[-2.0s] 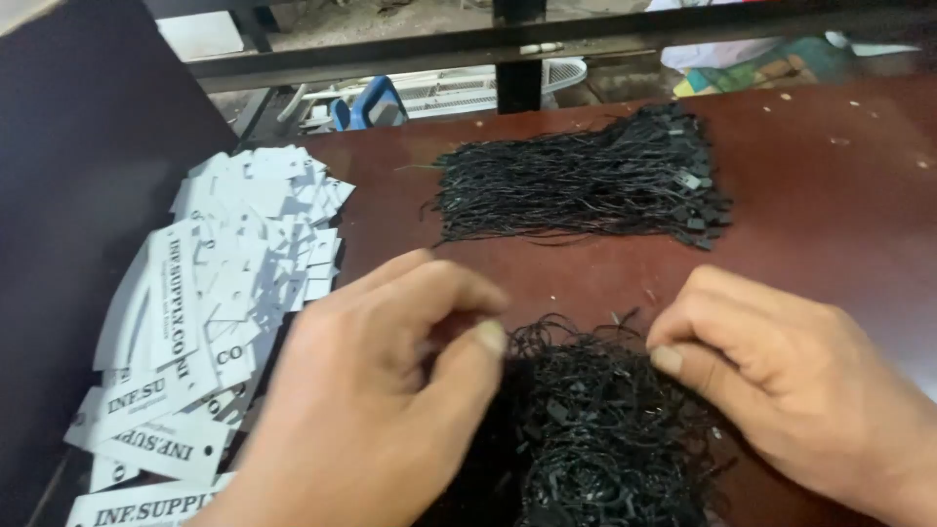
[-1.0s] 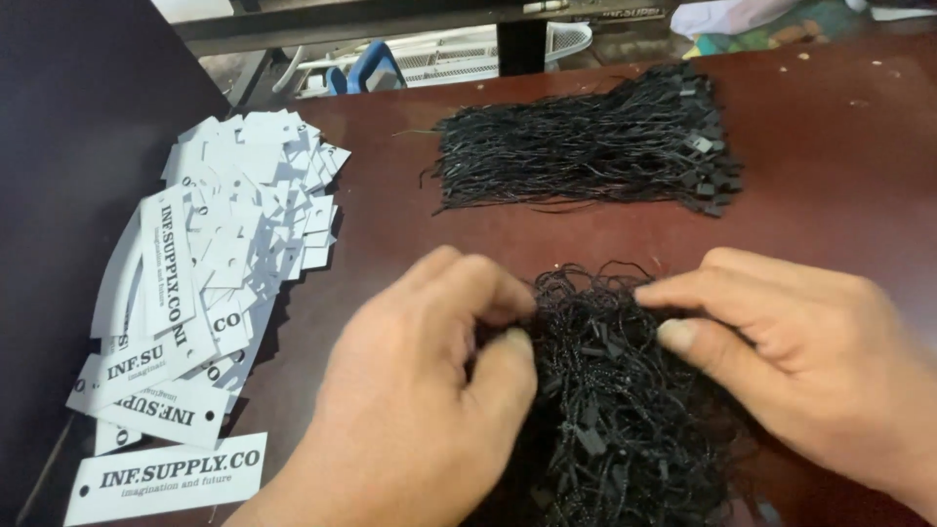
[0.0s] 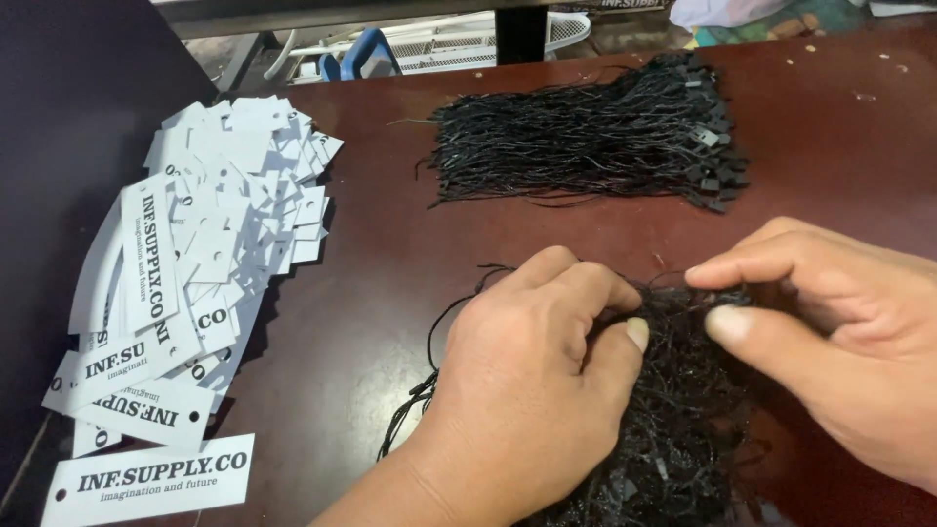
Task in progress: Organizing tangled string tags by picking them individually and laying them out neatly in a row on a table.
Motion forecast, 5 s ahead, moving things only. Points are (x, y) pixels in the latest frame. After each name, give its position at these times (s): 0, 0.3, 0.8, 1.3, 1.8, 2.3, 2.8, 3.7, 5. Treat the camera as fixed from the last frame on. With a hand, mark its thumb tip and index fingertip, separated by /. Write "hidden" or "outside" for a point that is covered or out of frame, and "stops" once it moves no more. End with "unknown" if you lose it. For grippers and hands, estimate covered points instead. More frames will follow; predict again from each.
tangled pile of black string tags: (659, 417) (690, 416) (671, 423) (680, 438) (684, 427) (657, 429) (657, 429) (657, 429) (587, 425)
black string tag: hidden hidden (678, 303) (694, 314) (713, 245) (669, 284) (693, 309) (717, 250) (678, 216)
left hand: (631, 323)/(628, 316) (667, 331)/(633, 305) (666, 313)/(659, 318) (696, 339)/(678, 347) (718, 259)/(689, 276) (664, 281)/(630, 155) (738, 322)/(693, 198) (729, 306)/(713, 301) (576, 281)/(561, 295)
right hand: (716, 313)/(692, 285) (699, 327)/(699, 294) (680, 323)/(698, 290) (696, 335)/(706, 303) (713, 250)/(715, 189) (687, 310)/(652, 257) (715, 320)/(700, 296) (721, 214)/(708, 180) (803, 194)/(778, 194)

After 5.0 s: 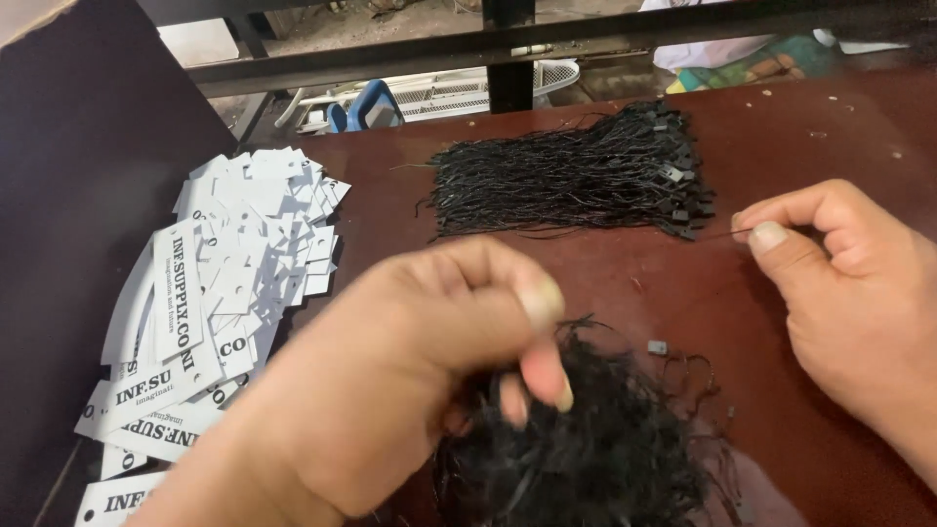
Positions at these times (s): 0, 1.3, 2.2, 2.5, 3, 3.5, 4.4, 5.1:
tangled pile of black string tags: (578, 439) (558, 422) (558, 422) (578, 430) (589, 426) (590, 415) (590, 416) (580, 416)
black string tag: (651, 249) (565, 139) hidden hidden hidden hidden hidden hidden
left hand: (559, 307)/(546, 319) (436, 160)/(432, 175) (415, 209)/(429, 200) (521, 314)/(519, 324) (519, 311)/(518, 329) (521, 312)/(522, 329) (521, 312)/(526, 330) (512, 280)/(526, 301)
right hand: (767, 226)/(746, 227) (692, 119)/(689, 122) (732, 187)/(721, 169) (642, 326)/(622, 303) (674, 131)/(663, 117) (645, 141)/(630, 146) (680, 115)/(682, 127) (698, 282)/(675, 267)

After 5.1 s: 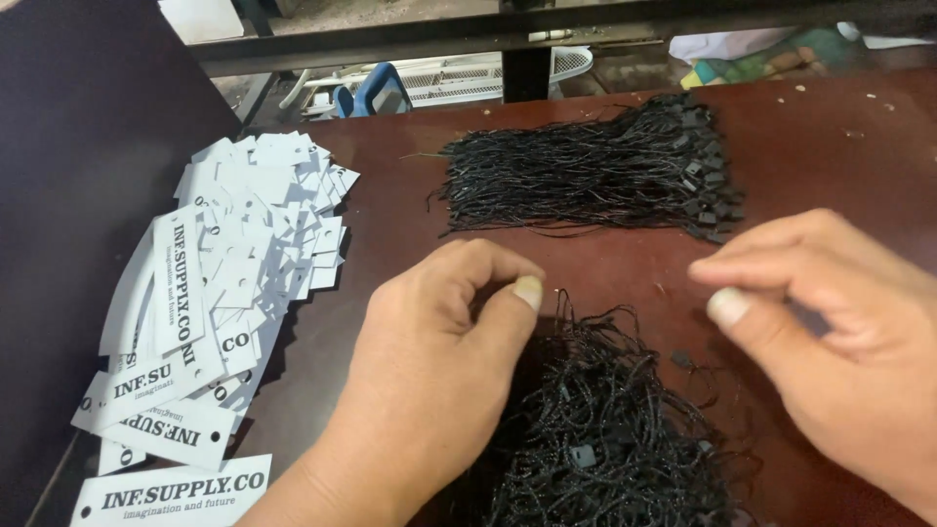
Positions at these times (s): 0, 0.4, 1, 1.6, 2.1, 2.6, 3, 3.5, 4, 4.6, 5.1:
tangled pile of black string tags: (593, 432) (612, 445) (594, 437) (641, 447) (646, 440) (677, 459) (671, 448) (603, 432) stops
black string tag: hidden hidden hidden (666, 348) (666, 306) (738, 301) (748, 298) (776, 244) (676, 255) (675, 269) (622, 250)
left hand: (524, 284)/(539, 307) (582, 309)/(568, 326) (519, 322)/(506, 345) (661, 345)/(632, 369) (605, 315)/(607, 274) (672, 373)/(653, 375) (643, 399)/(608, 413) (713, 296)/(696, 355) (515, 283)/(535, 316) (517, 306)/(521, 328) (442, 257)/(442, 280)
right hand: (722, 292)/(698, 274) (751, 255)/(734, 240) (747, 262)/(731, 244) (664, 371)/(660, 309) (713, 315)/(713, 292) (781, 268)/(800, 245) (859, 233)/(869, 211) (856, 221)/(869, 203) (860, 222)/(870, 179) (852, 224)/(854, 203) (803, 235)/(808, 212)

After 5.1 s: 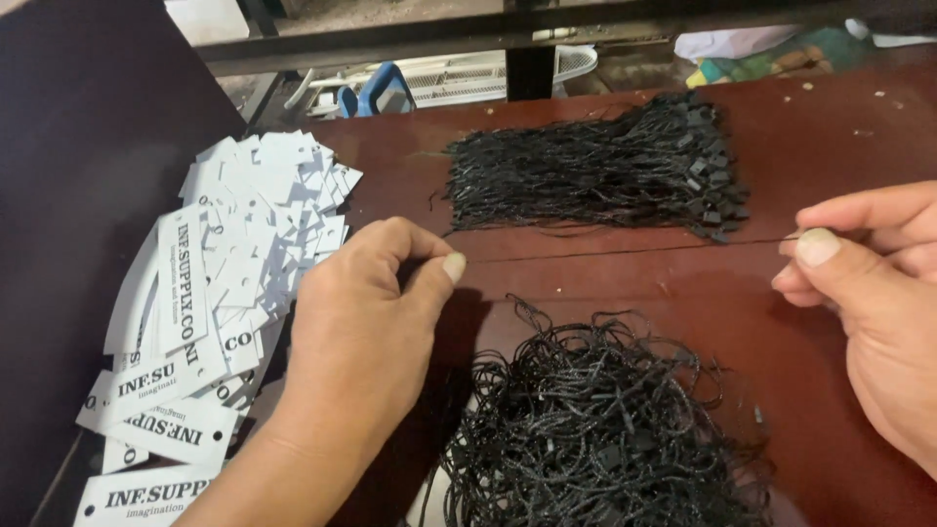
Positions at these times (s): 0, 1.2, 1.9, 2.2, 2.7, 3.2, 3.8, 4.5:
tangled pile of black string tags: (586, 432) (586, 432) (617, 449) (603, 446) (603, 446) (594, 449) (647, 448) (633, 434)
black string tag: (627, 252) (587, 142) hidden hidden hidden hidden hidden hidden
left hand: (446, 259)/(447, 282) (452, 164)/(452, 174) (558, 352)/(530, 368) (516, 316)/(528, 330) (385, 244)/(398, 216) (452, 402)/(455, 386) (619, 378)/(598, 359) (647, 439)/(608, 365)
right hand: (810, 237)/(815, 214) (723, 128)/(713, 123) (685, 371)/(661, 351) (699, 342)/(672, 318) (710, 332)/(682, 312) (694, 362)/(668, 320) (683, 366)/(677, 357) (720, 388)/(684, 368)

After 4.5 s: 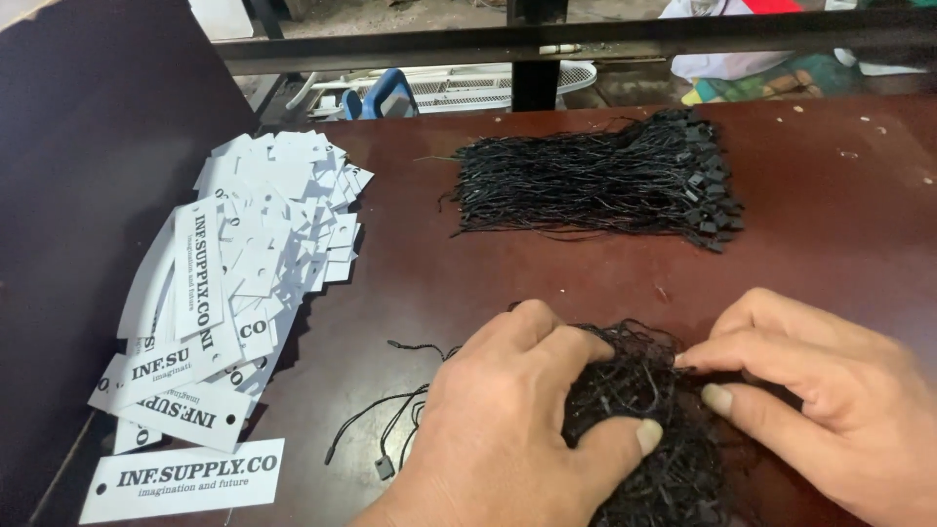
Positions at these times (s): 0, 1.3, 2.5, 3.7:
tangled pile of black string tags: (630, 425) (629, 425) (638, 412) (613, 398)
black string tag: hidden (724, 345) (716, 353) (775, 329)
left hand: (644, 426)/(608, 358) (636, 390)/(595, 347) (660, 376)/(609, 330) (638, 385)/(598, 317)
right hand: (712, 385)/(679, 366) (770, 343)/(767, 353) (737, 360)/(724, 321) (855, 309)/(811, 282)

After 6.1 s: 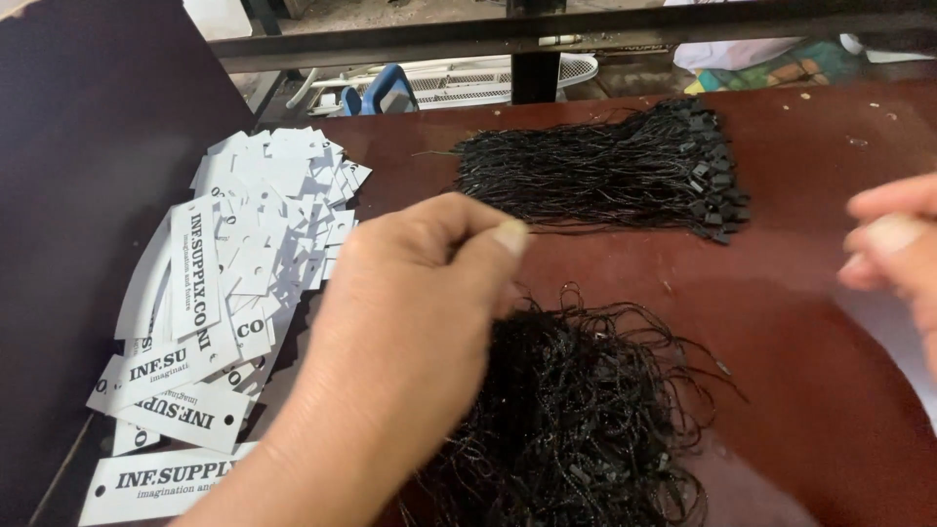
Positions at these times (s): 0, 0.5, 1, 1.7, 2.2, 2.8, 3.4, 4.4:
tangled pile of black string tags: (564, 425) (564, 425) (564, 425) (564, 425) (564, 425) (597, 416) (593, 416) (623, 383)
black string tag: (688, 231) (618, 223) (611, 148) (595, 148) hidden hidden hidden hidden
left hand: (539, 224)/(557, 252) (463, 229)/(458, 266) (456, 171)/(452, 189) (458, 168)/(459, 181) (437, 190)/(452, 181) (563, 326)/(558, 339) (588, 509)/(562, 436) (633, 362)/(612, 327)
right hand: (822, 256)/(804, 228) (781, 204)/(780, 202) (765, 126)/(768, 139) (731, 137)/(729, 141) (796, 190)/(788, 180) (731, 306)/(727, 311) (740, 281)/(721, 268) (683, 347)/(689, 364)

